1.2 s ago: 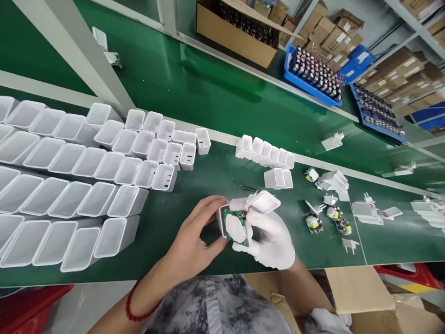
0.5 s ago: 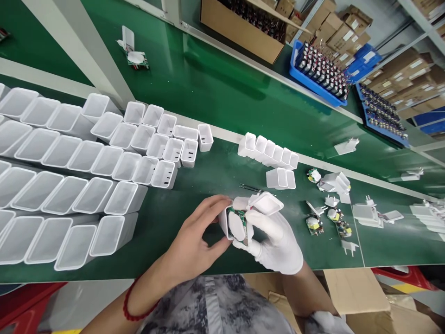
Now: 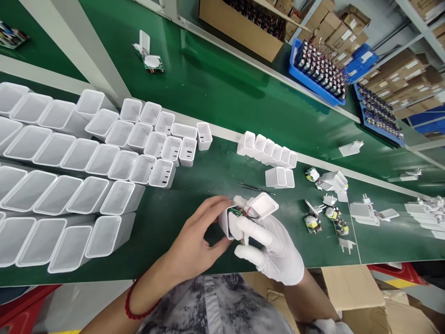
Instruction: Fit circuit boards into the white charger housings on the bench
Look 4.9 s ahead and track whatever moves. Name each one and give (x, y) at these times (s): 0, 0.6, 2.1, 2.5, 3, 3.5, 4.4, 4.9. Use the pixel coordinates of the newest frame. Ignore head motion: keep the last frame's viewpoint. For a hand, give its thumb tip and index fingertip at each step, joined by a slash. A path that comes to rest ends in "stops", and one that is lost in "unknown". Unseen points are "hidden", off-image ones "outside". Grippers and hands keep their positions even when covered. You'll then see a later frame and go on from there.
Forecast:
white charger housing: (227, 223) (227, 222) (223, 218) (215, 212) (213, 208) (214, 207) (223, 212) (223, 213)
green circuit board with plug cap: (237, 223) (234, 221) (226, 215) (221, 208) (220, 206) (220, 206) (226, 208) (226, 208)
left hand: (227, 232)/(236, 203) (229, 236)/(236, 207) (221, 225)/(225, 204) (204, 248)/(203, 217) (192, 249)/(190, 221) (195, 244)/(196, 221) (223, 216)/(222, 200) (221, 216)/(223, 198)
right hand: (242, 246)/(239, 219) (236, 238)/(232, 214) (228, 232)/(228, 215) (223, 219)/(217, 208) (222, 219)/(215, 205) (224, 206)/(219, 195) (232, 206)/(225, 193) (234, 209)/(228, 195)

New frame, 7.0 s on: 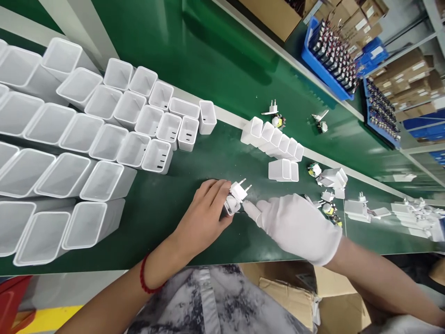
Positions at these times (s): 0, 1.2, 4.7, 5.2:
white charger housing: (231, 205) (233, 203) (353, 146) (353, 146)
black tweezers: (245, 205) (244, 201) (258, 193) (258, 193)
white charger housing: (253, 130) (253, 130) (248, 130) (218, 197)
green circuit board with plug cap: (323, 126) (323, 126) (341, 209) (295, 212)
left hand: (227, 208)/(234, 187) (232, 206)/(237, 187) (271, 140)/(270, 126) (228, 232)/(210, 188)
right hand: (267, 207)/(259, 210) (260, 203)/(251, 197) (395, 224)/(364, 194) unknown

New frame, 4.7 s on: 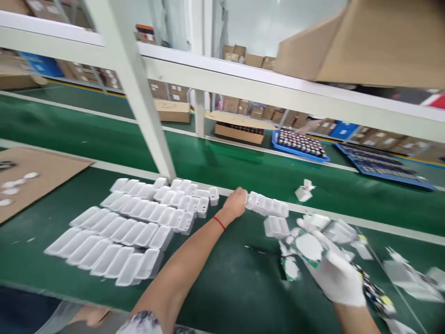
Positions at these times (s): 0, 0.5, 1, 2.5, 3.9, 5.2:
white charger housing: (245, 199) (214, 252) (214, 260) (219, 254) (216, 251) (202, 239)
green circuit board with plug cap: (309, 248) (276, 254) (245, 260) (223, 253) (221, 256) (240, 238)
left hand: (256, 203)/(254, 195) (231, 277)/(219, 240) (219, 291)/(221, 248) (223, 269)/(225, 244) (222, 269)/(221, 245) (190, 268)/(190, 251)

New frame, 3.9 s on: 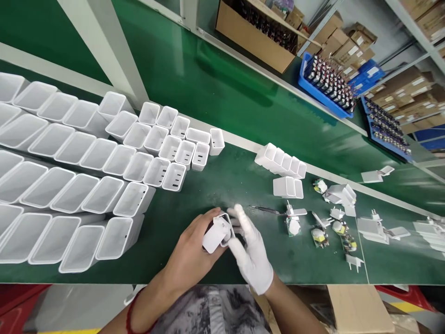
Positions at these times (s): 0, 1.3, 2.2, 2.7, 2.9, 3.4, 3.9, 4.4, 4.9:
white charger housing: (222, 232) (219, 220) (209, 237) (314, 125) (314, 115) (336, 152) stops
green circuit board with plug cap: (225, 228) (246, 206) hidden hidden hidden hidden hidden hidden hidden
white charger housing: (286, 186) (286, 186) (286, 186) (286, 186) (286, 186) (286, 186) (281, 181) (237, 224) (222, 227)
green circuit board with plug cap: (320, 238) (320, 238) (320, 238) (320, 238) (320, 238) (320, 238) (320, 238) (326, 234) (292, 223)
left hand: (223, 237)/(223, 213) (179, 246)/(177, 220) (222, 239)/(214, 206) (220, 227)/(228, 215) unknown
right hand: (226, 240)/(238, 203) (231, 223)/(231, 202) (232, 216)/(222, 205) (300, 136)/(308, 124) (301, 115)/(307, 110) (352, 153)/(347, 146) (325, 231)/(329, 214) (322, 236)/(321, 227) (319, 236)/(288, 191)

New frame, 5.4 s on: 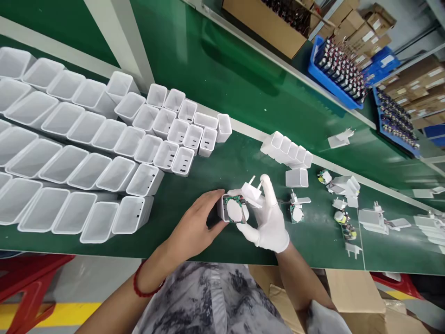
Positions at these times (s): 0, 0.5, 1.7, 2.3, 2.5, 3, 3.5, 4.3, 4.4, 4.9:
white charger housing: (224, 208) (224, 208) (227, 209) (227, 209) (227, 209) (226, 209) (226, 209) (297, 198) (297, 196) (344, 124)
left hand: (225, 216)/(227, 192) (224, 216)/(227, 192) (229, 216)/(232, 192) (229, 215)/(229, 194) (229, 215)/(230, 194) (230, 216)/(230, 194) (230, 215)/(230, 193) (257, 224)/(263, 195) (256, 220)/(262, 195) (243, 221)/(252, 206)
right hand: (239, 223)/(265, 174) (234, 221)/(262, 176) (233, 219)/(236, 187) (233, 203)/(227, 190) (232, 203)/(227, 190) (232, 205)/(228, 188) (232, 202)/(227, 189) (298, 180)/(280, 173) (299, 182)/(280, 175) (338, 125)/(337, 123)

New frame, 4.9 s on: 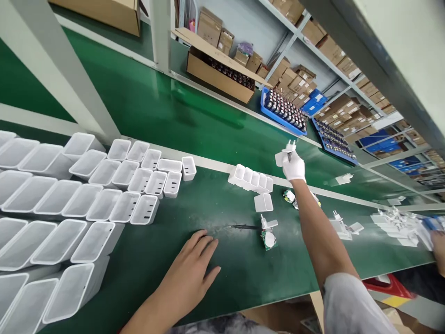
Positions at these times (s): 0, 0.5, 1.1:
white charger housing: (282, 159) (298, 161) (298, 161)
green circuit board with plug cap: (289, 196) (289, 196) (298, 195)
left hand: (214, 263)/(222, 243) (256, 224)/(260, 211) (260, 214)/(260, 211)
right hand: (284, 154)/(285, 152) (288, 182)/(293, 173) (294, 202)/(297, 186)

